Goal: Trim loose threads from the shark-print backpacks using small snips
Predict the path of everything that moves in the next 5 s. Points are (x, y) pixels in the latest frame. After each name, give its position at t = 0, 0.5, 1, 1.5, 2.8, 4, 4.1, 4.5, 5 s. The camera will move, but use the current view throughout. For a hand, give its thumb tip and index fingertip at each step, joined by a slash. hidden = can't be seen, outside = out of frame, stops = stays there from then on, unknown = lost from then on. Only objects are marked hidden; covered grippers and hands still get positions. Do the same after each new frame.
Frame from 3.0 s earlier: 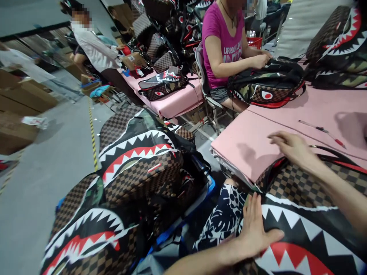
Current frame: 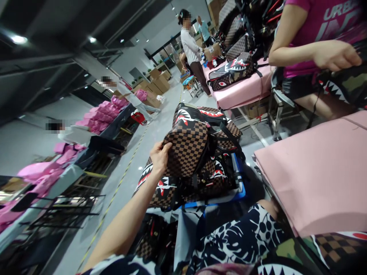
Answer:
checkered shark-print backpack: (189, 139) (182, 144) (172, 142) (169, 143) (189, 144) stops
slim silver pen: hidden (268, 166) (215, 159) (208, 158) (221, 156) (220, 157) stops
small black thread snips: hidden (270, 171) (220, 160) (213, 160) hidden hidden hidden hidden hidden
left hand: (169, 144)/(169, 143) (184, 160)/(183, 155) (176, 158)/(178, 155) (174, 157)/(175, 154) (176, 160)/(175, 155) stops

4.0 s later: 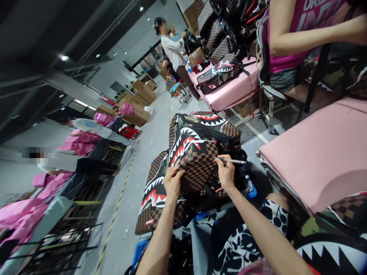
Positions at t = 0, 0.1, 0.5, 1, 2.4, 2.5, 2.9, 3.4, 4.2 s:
slim silver pen: (232, 160) (231, 161) (232, 161) (231, 163) (228, 163) (228, 163) (227, 165) (221, 167) (231, 163)

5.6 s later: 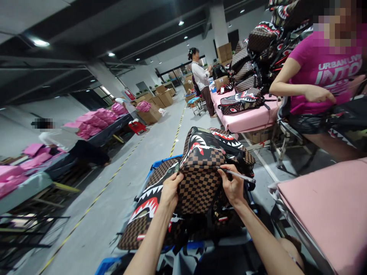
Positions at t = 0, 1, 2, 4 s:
checkered shark-print backpack: (204, 164) (203, 166) (202, 164) (190, 166)
slim silver pen: (237, 175) (238, 179) (216, 183) (251, 175)
left hand: (185, 173)/(185, 171) (186, 175)/(186, 172) (187, 175)/(187, 173) (173, 157)/(174, 160)
right hand: (222, 171)/(222, 169) (222, 173)/(222, 172) (202, 176)/(199, 173) (231, 166)/(232, 164)

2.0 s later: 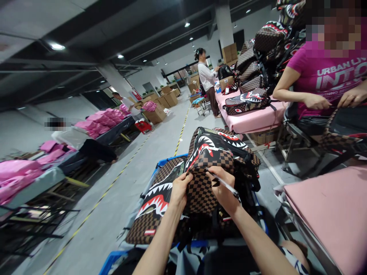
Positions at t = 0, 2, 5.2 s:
checkered shark-print backpack: (209, 164) (199, 166) (229, 271)
slim silver pen: (224, 183) (258, 177) hidden
left hand: (195, 174)/(194, 173) (180, 156)/(182, 159) unknown
right hand: (210, 175)/(207, 173) (238, 167)/(239, 165) unknown

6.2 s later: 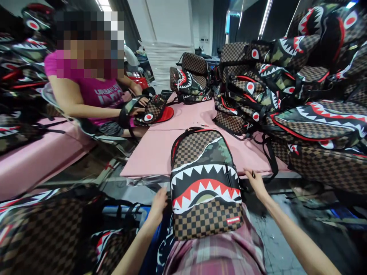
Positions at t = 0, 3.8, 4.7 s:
checkered shark-print backpack: (205, 185) (201, 171) (205, 180)
small black thread snips: (253, 174) (219, 142) (219, 142)
left hand: (168, 187)/(170, 185) (219, 170)/(217, 162) (166, 183)/(170, 187)

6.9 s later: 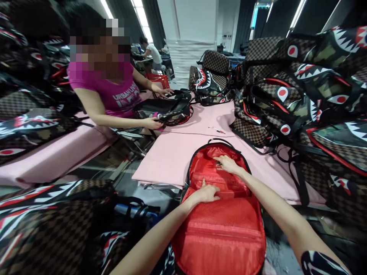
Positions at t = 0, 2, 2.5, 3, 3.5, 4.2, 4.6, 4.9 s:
checkered shark-print backpack: (221, 210) (259, 184) (233, 176) (236, 176) (234, 168) (241, 170) stops
small black thread snips: (218, 162) hidden hidden hidden (258, 134) (260, 132) (261, 139) (265, 142)
right hand: (218, 163)/(214, 158) (246, 182)/(238, 171) (256, 153)/(246, 144) (259, 150)/(249, 141) (261, 138)/(256, 131) (263, 136)/(257, 128) (265, 141)/(256, 134) (270, 143)/(259, 137)

